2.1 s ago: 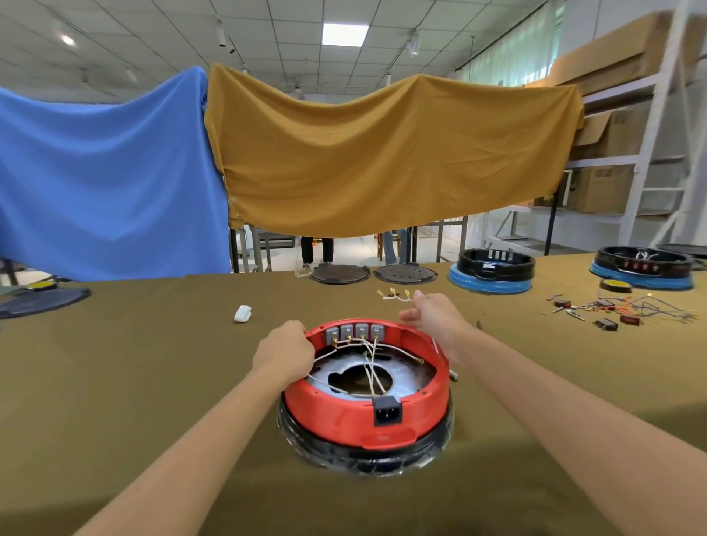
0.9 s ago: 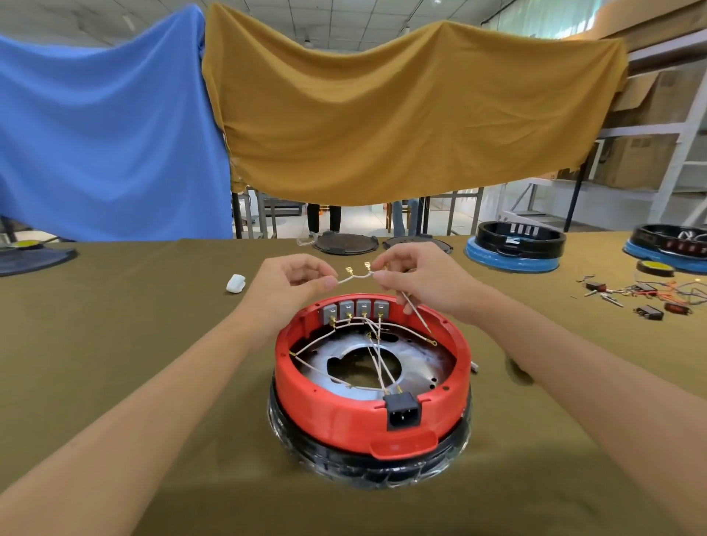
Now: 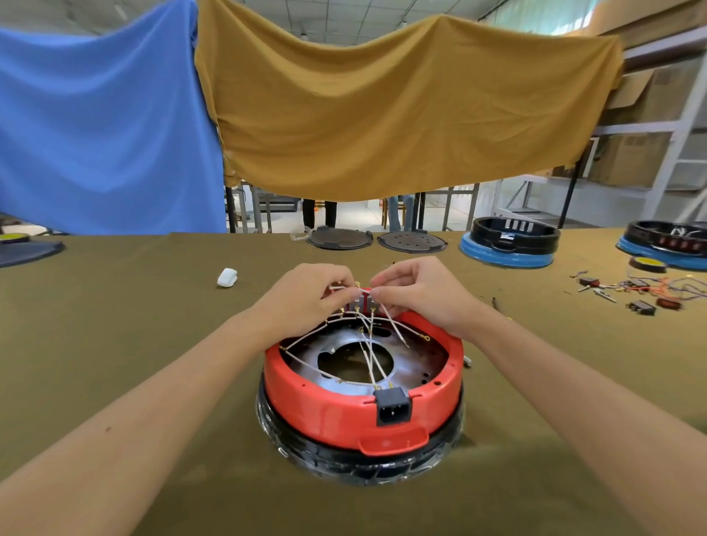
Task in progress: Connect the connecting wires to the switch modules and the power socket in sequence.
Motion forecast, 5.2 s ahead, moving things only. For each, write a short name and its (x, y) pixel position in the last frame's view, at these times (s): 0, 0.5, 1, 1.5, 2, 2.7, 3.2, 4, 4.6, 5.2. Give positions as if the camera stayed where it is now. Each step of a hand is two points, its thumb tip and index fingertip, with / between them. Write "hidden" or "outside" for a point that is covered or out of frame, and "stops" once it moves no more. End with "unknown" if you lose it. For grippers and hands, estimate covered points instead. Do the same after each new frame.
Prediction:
white connecting wire with brass terminals: (369, 293) (371, 292) (370, 285) (370, 289) (371, 295) (370, 307) (371, 308) stops
left hand: (358, 288)/(352, 297) (356, 286)/(352, 299) (360, 287)/(357, 295) (366, 286)/(369, 288) (367, 296)/(371, 298) (365, 302)/(365, 305) (365, 302)/(364, 305) (369, 300)/(368, 302) stops
right hand: (375, 294)/(371, 288) (377, 289)/(373, 287) (377, 291)/(374, 294) (375, 292)/(372, 294) (377, 294)/(372, 291) (385, 298)/(375, 285) stops

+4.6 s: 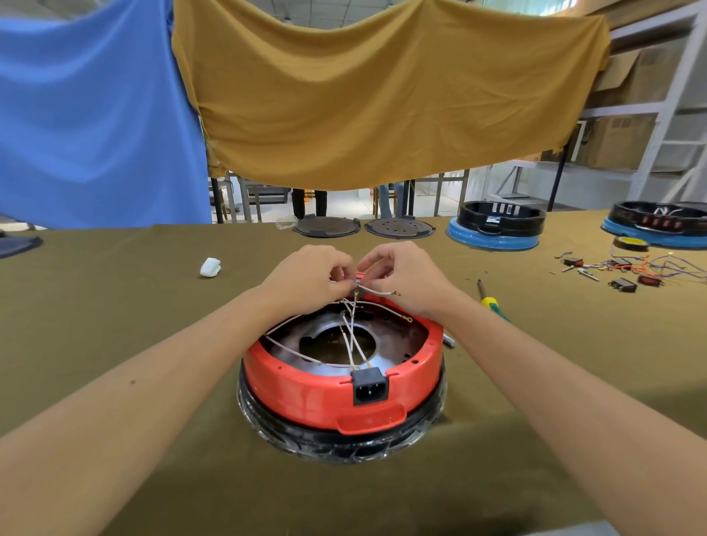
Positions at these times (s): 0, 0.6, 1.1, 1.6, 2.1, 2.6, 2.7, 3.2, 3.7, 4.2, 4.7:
white connecting wire with brass terminals: (360, 287) (359, 290) (358, 287) (357, 289) (351, 286) (348, 289) (345, 288) stops
left hand: (354, 281)/(351, 288) (355, 282)/(351, 289) (359, 282)/(354, 278) (360, 282)/(354, 278) (345, 291)/(343, 284) (335, 294)/(337, 293) (332, 292)/(336, 293) (335, 290)/(334, 291) (338, 290)/(338, 289) stops
right hand: (365, 282)/(359, 272) (367, 283)/(359, 271) (358, 279)/(356, 266) (352, 283)/(357, 278) (352, 289)/(356, 283) (355, 287)/(348, 286) (344, 291)/(343, 288) (338, 291)/(344, 293) (342, 293)/(343, 294) stops

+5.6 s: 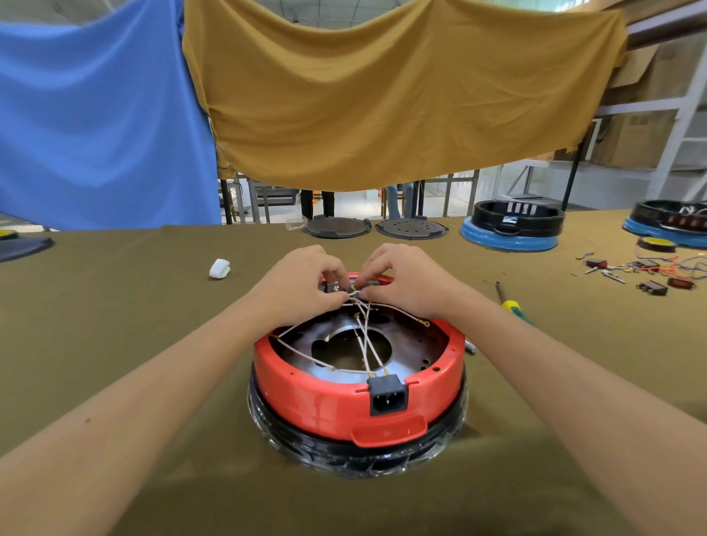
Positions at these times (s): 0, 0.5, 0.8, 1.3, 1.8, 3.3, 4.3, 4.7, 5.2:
white connecting wire with brass terminals: (355, 295) (354, 294) (354, 294) (353, 293) (354, 294) (360, 293) (333, 294) (334, 292) (341, 294)
left hand: (347, 293)/(348, 289) (349, 292)/(343, 298) (354, 291)/(344, 296) (355, 288)/(345, 292) (354, 288)/(344, 291) (350, 290)/(354, 273) (312, 287)/(332, 276) (336, 271)/(331, 279) (343, 292)/(335, 294)
right hand: (356, 292)/(352, 289) (356, 288)/(351, 289) (353, 291)/(353, 286) (352, 287)/(353, 275) (351, 288)/(344, 280) (364, 286)/(351, 279) (334, 297)/(340, 297) (337, 292)/(343, 296) (338, 293)/(344, 297)

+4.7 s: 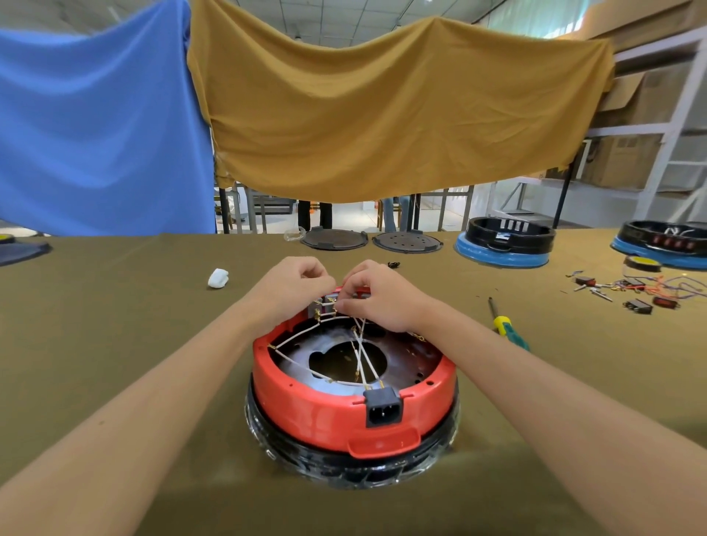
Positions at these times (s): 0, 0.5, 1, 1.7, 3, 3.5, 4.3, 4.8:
left hand: (334, 284)/(329, 292) (341, 306)/(333, 307) (327, 301)/(336, 310) (329, 287)/(332, 301) (331, 307)/(337, 307) (327, 306)/(329, 312) (331, 307)/(333, 313) (331, 310)/(336, 311)
right hand: (334, 305)/(340, 309) (336, 306)/(341, 310) (335, 304)/(339, 307) (336, 305)/(332, 292) (336, 305)/(334, 298) (339, 306)/(339, 311) stops

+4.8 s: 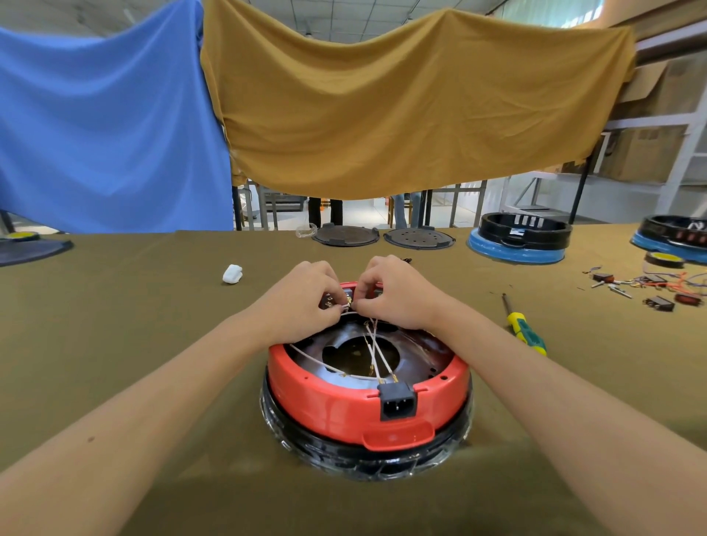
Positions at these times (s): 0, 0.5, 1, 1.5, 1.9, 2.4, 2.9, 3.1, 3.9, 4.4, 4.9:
right hand: (354, 303)/(356, 309) (354, 301)/(355, 309) (347, 300)/(353, 297) (346, 296)/(344, 283) (343, 302)/(344, 292) (344, 293)/(343, 296) (344, 297)/(347, 293) (367, 299)/(352, 279) (361, 296)/(353, 287) (356, 296)/(355, 297) (349, 300)/(353, 302)

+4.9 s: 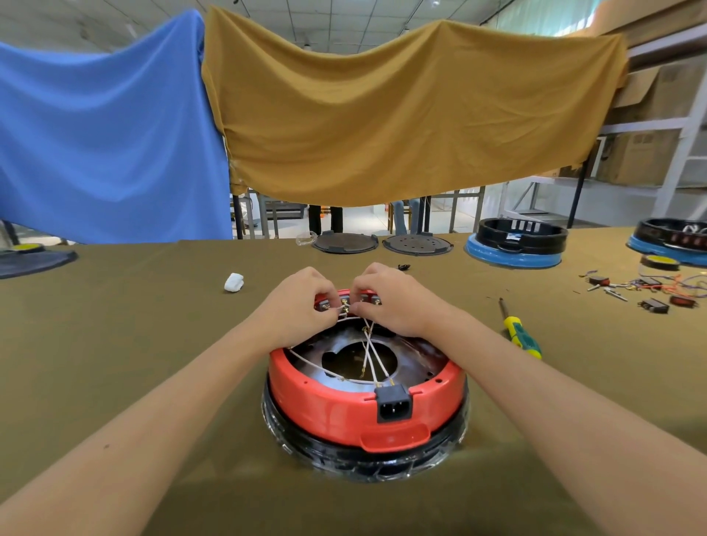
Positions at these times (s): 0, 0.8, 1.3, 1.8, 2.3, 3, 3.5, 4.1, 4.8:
white connecting wire with brass terminals: (346, 309) (330, 311) (334, 312) (333, 312) (332, 314) (333, 314) (333, 313) (331, 312) (340, 312)
left hand: (336, 311)/(340, 312) (317, 307)/(326, 294) (311, 307)/(326, 300) (328, 308)/(326, 300) (325, 306)/(327, 309) (320, 306)/(322, 295) stops
right hand: (348, 307)/(352, 308) (329, 309)/(334, 306) (334, 308)/(337, 311) (335, 309)/(341, 313) (328, 314)/(337, 314) (333, 311)/(345, 313) (333, 310)/(344, 313) (330, 306)/(340, 312) (329, 294)/(337, 300)

